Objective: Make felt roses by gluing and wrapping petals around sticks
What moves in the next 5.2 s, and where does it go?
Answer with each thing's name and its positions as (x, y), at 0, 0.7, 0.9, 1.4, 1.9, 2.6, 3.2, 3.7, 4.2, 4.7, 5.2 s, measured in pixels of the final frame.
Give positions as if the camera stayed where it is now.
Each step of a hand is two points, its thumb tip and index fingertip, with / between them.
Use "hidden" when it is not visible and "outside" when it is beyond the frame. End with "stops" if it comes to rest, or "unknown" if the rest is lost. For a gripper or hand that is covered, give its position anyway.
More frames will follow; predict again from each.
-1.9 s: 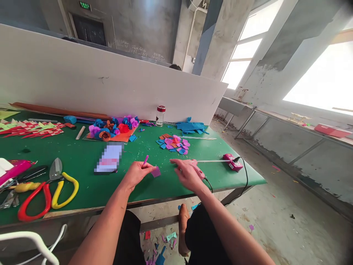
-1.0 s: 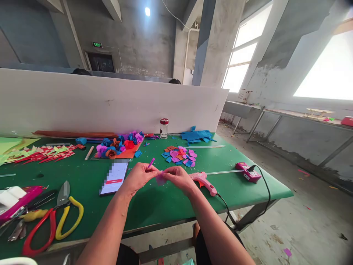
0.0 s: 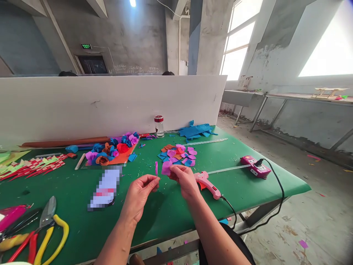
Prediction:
wooden stick with purple felt bud: (157, 170) (162, 172) (162, 172) (161, 172) (161, 172) (160, 172) (153, 179) stops
purple felt petal: (167, 169) (166, 170) (165, 170) (164, 170) (164, 170) (163, 169) (156, 174) (155, 175) stops
left hand: (161, 179)/(160, 182) (165, 180)/(164, 182) (164, 180)/(163, 182) (164, 180)/(163, 183) (165, 180)/(163, 183) (164, 180)/(164, 181) (153, 178)/(156, 179) (150, 177)/(153, 178) (150, 177)/(152, 179) (151, 179)/(153, 180) (152, 177)/(151, 177)
right hand: (170, 167)/(171, 175) (169, 168)/(169, 175) (168, 168)/(169, 175) (167, 168)/(167, 173) (166, 168)/(165, 173) (158, 177)/(162, 170) (152, 185)/(157, 176) (152, 185)/(157, 177) (152, 187)/(155, 180) (152, 185)/(154, 182) (150, 184)/(153, 182)

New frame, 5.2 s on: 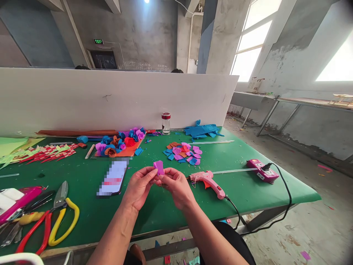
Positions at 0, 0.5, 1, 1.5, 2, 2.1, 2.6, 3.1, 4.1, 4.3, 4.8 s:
wooden stick with purple felt bud: (158, 172) (159, 170) (160, 170) (156, 170) (155, 169) (156, 170) (155, 168) (156, 168) (152, 167) (156, 170) (169, 178)
left hand: (159, 170)/(158, 170) (159, 170)/(160, 170) (162, 173)/(162, 171) (158, 170)/(158, 170) (158, 170)/(157, 171) (158, 170)/(157, 172) (159, 170)/(156, 174) (160, 171)/(160, 176) (159, 172)/(154, 176) (162, 176)/(156, 180) (172, 185)/(166, 191)
right hand: (157, 176)/(160, 175) (160, 172)/(161, 175) (162, 172)/(163, 175) (155, 178)/(158, 177) (157, 176)/(157, 179) (158, 176)/(157, 179) (158, 175)/(158, 179) (158, 176)/(158, 179) (162, 173)/(157, 178) (164, 174)/(161, 171) (166, 187)/(168, 182)

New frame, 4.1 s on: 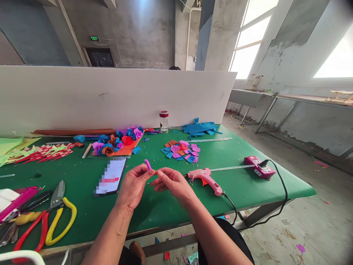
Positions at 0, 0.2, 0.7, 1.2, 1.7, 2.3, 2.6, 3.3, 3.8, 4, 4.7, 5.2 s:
wooden stick with purple felt bud: (149, 166) (153, 168) (166, 176) (164, 172) (170, 173) (168, 166) (170, 165) (168, 163) stops
left hand: (156, 170)/(151, 174) (159, 175)/(153, 178) (169, 183)/(163, 189) (170, 178)/(164, 183) (170, 178)/(169, 177) (171, 177)/(171, 182) (171, 177)/(169, 180) (170, 175)/(168, 179) (173, 177)/(170, 179) (171, 175)/(168, 177) (174, 177)/(172, 179) (172, 175)/(168, 178)
right hand: (158, 171)/(154, 176) (160, 172)/(158, 169) (162, 185)/(165, 180) (171, 163)/(169, 167) (168, 167)/(168, 172) (170, 165)/(165, 174) (165, 172)/(167, 175) (170, 165)/(170, 170) (168, 164)/(165, 170) (175, 159)/(165, 169) (165, 171)/(169, 175) (174, 162)/(170, 167)

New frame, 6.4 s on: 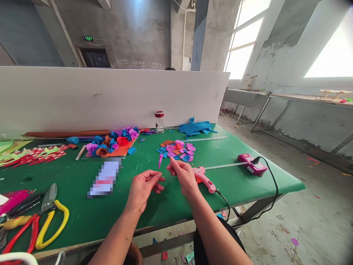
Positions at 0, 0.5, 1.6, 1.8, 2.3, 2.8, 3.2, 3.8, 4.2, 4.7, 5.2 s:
left hand: (164, 173)/(163, 176) (154, 168)/(157, 171) (149, 166)/(153, 169) (150, 167)/(152, 171) (143, 163)/(143, 176) (154, 169)/(155, 170) (155, 170)/(156, 173) (155, 172)/(155, 176) (141, 177)/(145, 182) (158, 171)/(158, 173) (154, 171)/(153, 178)
right hand: (169, 160)/(168, 169) (162, 166)/(161, 171) (157, 169)/(158, 173) (157, 170)/(158, 175) (156, 172)/(158, 174) (156, 171)/(157, 175) (156, 173)/(156, 176) (158, 172)/(158, 176) (159, 173)/(158, 174) (156, 174)/(159, 175) (161, 170)/(163, 173)

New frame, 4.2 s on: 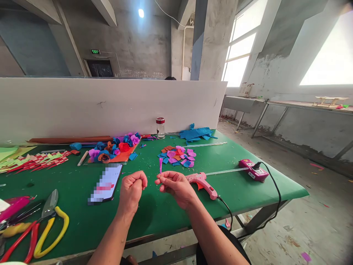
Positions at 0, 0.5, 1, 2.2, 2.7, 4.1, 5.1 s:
wooden stick with purple felt bud: (161, 166) (158, 169) (165, 164) (166, 163) (160, 170) (178, 174) (173, 167)
left hand: (143, 182)/(146, 187) (160, 176)/(159, 178) (155, 175)/(155, 183) (160, 177)/(157, 181) (163, 178)/(155, 185) (164, 175)/(162, 179) (153, 182)/(150, 185)
right hand: (161, 178)/(159, 178) (158, 179)/(161, 180) (163, 175)/(165, 177) (163, 174)/(162, 177) (160, 181)/(164, 179) (164, 176)/(162, 177) (168, 174)/(171, 182)

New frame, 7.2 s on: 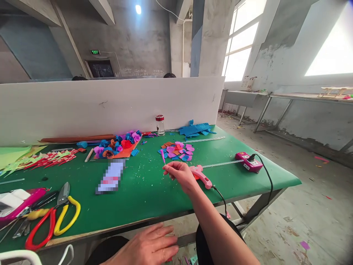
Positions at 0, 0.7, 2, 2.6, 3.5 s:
wooden stick with purple felt bud: (163, 158) (169, 153) (161, 156) (156, 158) (154, 160)
left hand: (163, 264)/(179, 235) (164, 252)/(181, 221) (158, 156)/(161, 158) (161, 162)/(158, 167) (162, 163)/(153, 167)
right hand: (164, 165)/(165, 170) (170, 162)/(170, 166) (162, 164)/(161, 170) (158, 170)/(155, 174) (156, 172)/(159, 177)

